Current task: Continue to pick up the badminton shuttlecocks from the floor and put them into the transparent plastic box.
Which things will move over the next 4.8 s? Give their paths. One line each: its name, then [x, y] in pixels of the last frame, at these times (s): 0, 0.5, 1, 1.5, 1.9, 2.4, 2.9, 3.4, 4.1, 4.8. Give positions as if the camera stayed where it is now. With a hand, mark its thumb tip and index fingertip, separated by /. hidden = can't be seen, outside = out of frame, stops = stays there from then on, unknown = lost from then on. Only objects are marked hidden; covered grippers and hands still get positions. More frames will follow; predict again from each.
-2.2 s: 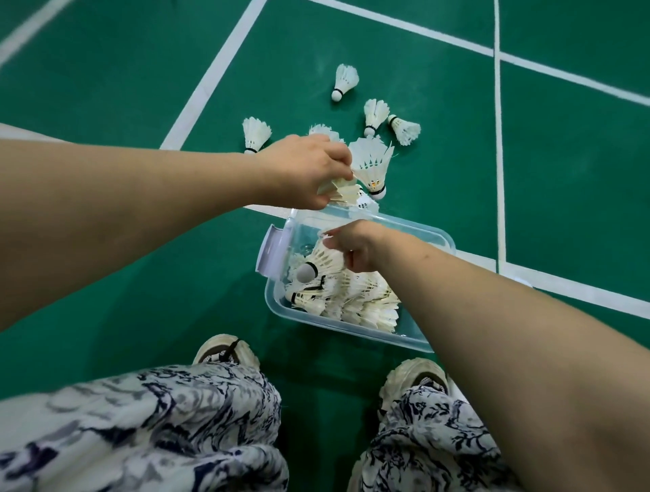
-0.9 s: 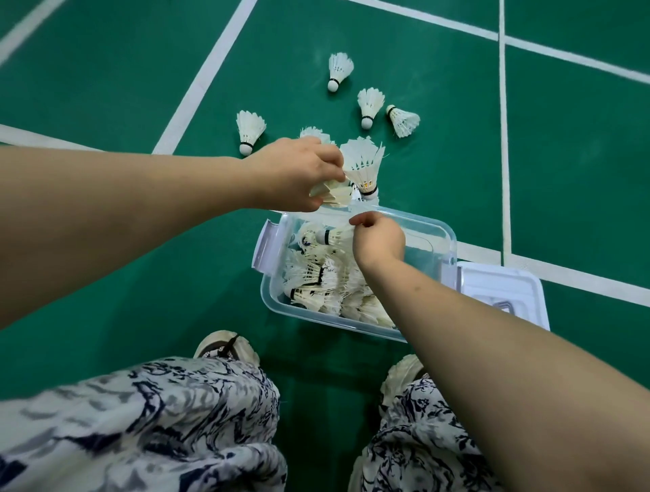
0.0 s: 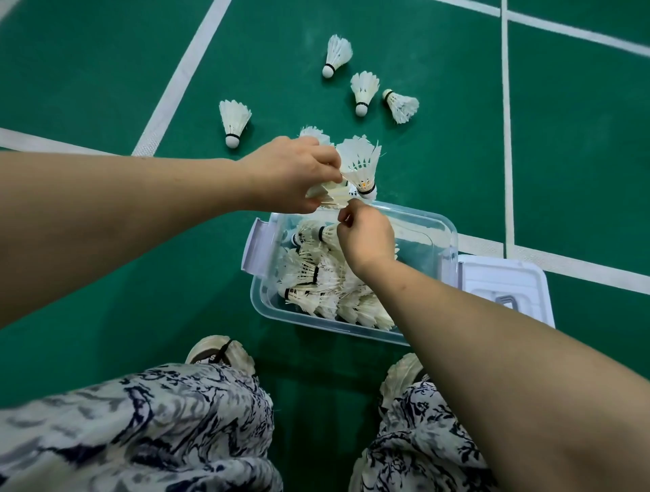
white feather shuttlecock: [360, 166] [357, 162] [356, 167] [377, 197] [393, 206] [375, 229] [341, 240] [350, 244] stops
cream feather shuttlecock: [334, 193] [331, 192] [328, 196] [348, 228] [360, 234] [354, 215] [353, 209] [359, 212] [360, 236] [399, 239]
white feather shuttlecock: [314, 136] [308, 130] [308, 135] [339, 161] [347, 170] [322, 168] [318, 163] [324, 165] [350, 193] [345, 187]
left hand: [320, 197]/[336, 180] [320, 195]/[332, 178] [311, 199]/[326, 182] [333, 227]/[351, 211] [344, 234]/[341, 226] [338, 229]/[328, 226] [337, 224]/[326, 219] [343, 229]/[333, 223] [320, 219]/[378, 203] [330, 199]/[373, 166]
right hand: [351, 223]/[340, 220] [349, 224]/[345, 220] [350, 217]/[359, 222] [374, 218]/[382, 177] [385, 225]/[389, 228] [377, 224]/[371, 245] [352, 241]/[349, 249] [342, 244]/[379, 192] [343, 239]/[376, 196] [393, 234]/[426, 219]

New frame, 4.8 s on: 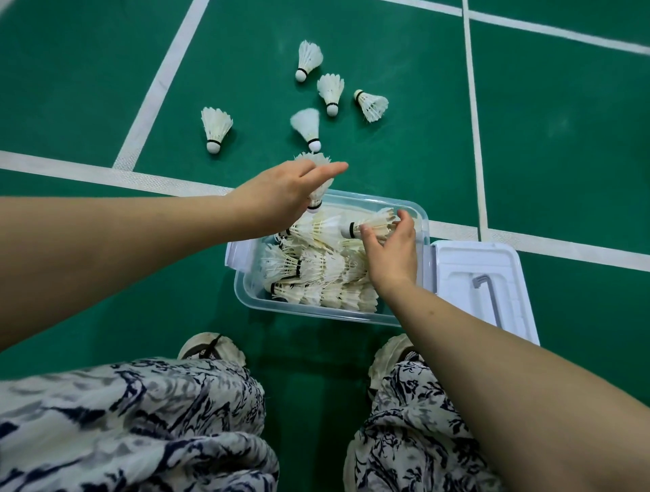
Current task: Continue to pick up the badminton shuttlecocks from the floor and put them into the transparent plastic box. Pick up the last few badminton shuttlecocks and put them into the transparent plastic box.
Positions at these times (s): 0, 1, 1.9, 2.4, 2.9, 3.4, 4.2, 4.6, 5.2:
cream feather shuttlecock: [373, 226] [356, 234] [356, 234] [356, 234] [356, 234] [356, 234] hidden hidden hidden
white feather shuttlecock: [316, 180] [343, 184] [400, 204] [399, 215] [380, 230] [374, 233] hidden hidden hidden
left hand: [302, 192]/[340, 158] [331, 193]/[367, 157] [355, 198]/[366, 147] [363, 214]/[367, 158] [355, 208]/[358, 155] [328, 187]/[338, 140] [350, 133]/[360, 109] unknown
right hand: [366, 222]/[398, 207] [359, 214]/[379, 192] [382, 203]/[400, 199] [387, 215]/[392, 221] [396, 213]/[391, 231] [388, 220]/[395, 223] [541, 127]/[568, 95] unknown

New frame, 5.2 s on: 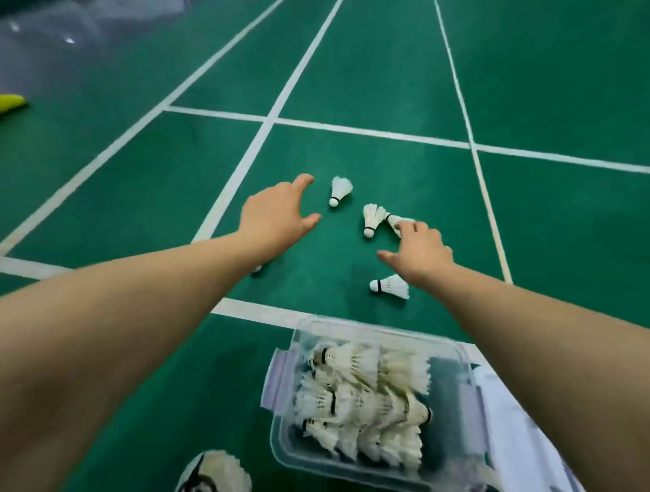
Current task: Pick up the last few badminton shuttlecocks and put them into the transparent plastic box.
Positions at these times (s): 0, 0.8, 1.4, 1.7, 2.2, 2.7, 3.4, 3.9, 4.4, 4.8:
bright white shuttlecock: [391, 286] [381, 283] [380, 229] [362, 219] [345, 215] [335, 219] [341, 229] [358, 244] [377, 319] [384, 414]
white feather shuttlecock: [257, 268] [285, 235] [333, 218] [339, 232] [327, 229] [321, 228] [323, 233] [339, 254] [344, 377] outside
cream feather shuttlecock: [373, 219] [373, 219] [373, 219] [373, 219] [332, 218] [318, 214] [324, 215] [336, 220] [346, 275] [348, 357]
left hand: [320, 210]/[311, 174] [281, 237]/[282, 224] [334, 216]/[332, 204] [355, 235]/[344, 207] [352, 223]/[338, 202] [334, 207]/[313, 197] [340, 213]/[329, 200] [360, 221]/[339, 207] [369, 291]/[336, 262] [366, 384]/[341, 362]
right hand: [377, 248]/[399, 224] [364, 289]/[372, 273] [359, 217]/[370, 216] [343, 203]/[360, 213] [325, 210]/[338, 207] [318, 198]/[324, 193] [322, 196]/[321, 189] [343, 211]/[339, 198] [392, 281]/[398, 261] [357, 432]/[365, 402]

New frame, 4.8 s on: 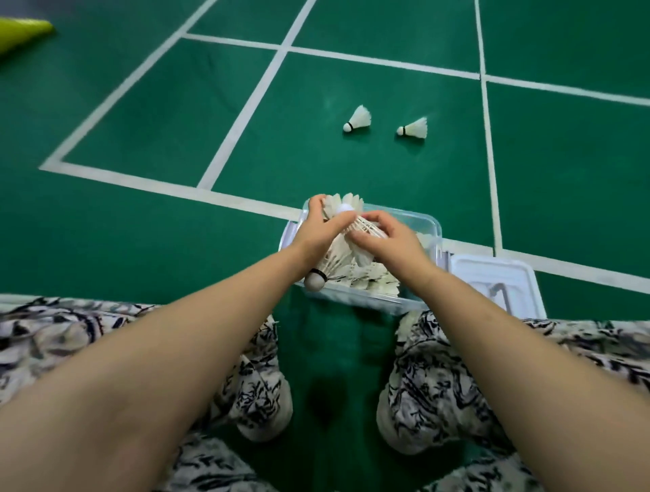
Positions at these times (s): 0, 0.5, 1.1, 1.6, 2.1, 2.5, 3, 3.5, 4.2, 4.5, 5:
bright white shuttlecock: [362, 225] [356, 213] [330, 272] [330, 278] hidden hidden hidden hidden hidden hidden hidden
white feather shuttlecock: [327, 264] [316, 245] [306, 256] [312, 261] [319, 270] [318, 273] [325, 268] [330, 269] [331, 264] [348, 263] [362, 278]
cream feather shuttlecock: [341, 207] [324, 194] [316, 206] [322, 212] [336, 227] [363, 245] [351, 276] [346, 281] [341, 278] [341, 278] hidden
left hand: [352, 213]/[335, 204] [343, 197]/[321, 193] [334, 211]/[303, 195] [339, 217]/[307, 198] [350, 238]/[325, 212] [345, 249]/[323, 197] [354, 239]/[328, 191] [360, 239]/[337, 193] [365, 227]/[346, 178] [365, 222]/[347, 183] [364, 255]/[348, 215]
right hand: [342, 232]/[349, 219] [342, 221]/[346, 206] [326, 277]/[329, 260] [324, 263]/[325, 252] [354, 221]/[346, 212] [367, 251]/[373, 253] [353, 283]/[355, 288] [360, 287]/[363, 295] [331, 259]/[333, 215] [345, 252]/[353, 232] [363, 268]/[381, 264]

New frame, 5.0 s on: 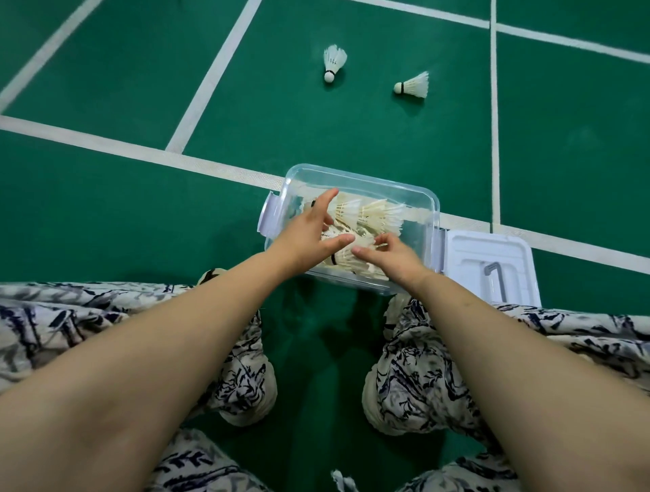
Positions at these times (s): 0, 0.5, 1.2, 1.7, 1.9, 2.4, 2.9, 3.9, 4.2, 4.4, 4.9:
white feather shuttlecock: [413, 86] [413, 86] [413, 86] [413, 86] [413, 86] [413, 86] [405, 85] [378, 82] [385, 81] [386, 111] [401, 233]
white feather shuttlecock: [333, 62] [333, 62] [333, 62] [333, 62] [333, 62] [333, 62] [362, 34] outside hidden hidden hidden
left hand: [352, 234]/[336, 187] [359, 236]/[358, 209] [360, 211]/[361, 194] [363, 100]/[356, 100] [362, 80]/[356, 84] [357, 83]/[354, 49] [351, 78]/[346, 58] [332, 54]/[352, 46] [331, 46]/[359, 35] [327, 95]/[352, 81] [331, 212]/[350, 212]
right hand: [351, 247]/[371, 241] [341, 260]/[368, 246] [368, 212]/[367, 197] [385, 123]/[386, 113] [376, 104]/[382, 95] [392, 97]/[407, 69] [394, 90]/[406, 81] [389, 65]/[384, 67] [406, 63]/[399, 66] [414, 91]/[406, 89] [426, 218]/[414, 210]

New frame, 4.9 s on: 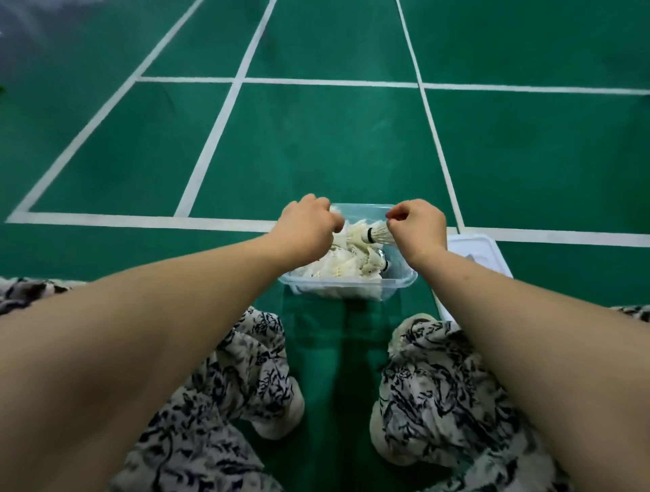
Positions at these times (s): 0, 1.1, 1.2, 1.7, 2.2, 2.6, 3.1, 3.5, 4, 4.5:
white feather shuttlecock: [380, 234] [355, 267] [355, 267] hidden hidden hidden hidden hidden hidden hidden
white feather shuttlecock: hidden hidden hidden hidden [397, 227] [393, 256] [379, 256] [373, 263] [375, 267] hidden
left hand: [323, 224]/[337, 224] [345, 236]/[355, 241] [347, 233]/[364, 237] [367, 232]/[388, 224] [395, 228]/[401, 201] [384, 270]/[376, 235] [380, 271]/[369, 237] [370, 272]/[363, 244] [361, 270]/[367, 261] [409, 244]/[405, 235]
right hand: [396, 218]/[386, 215] [370, 263]/[356, 255] [369, 262]/[362, 249] [374, 241]/[380, 227] [400, 228]/[400, 229] [397, 244]/[395, 249] [385, 251]/[384, 255] [394, 266]/[387, 264] [396, 268]/[395, 265] [413, 242]/[414, 244]

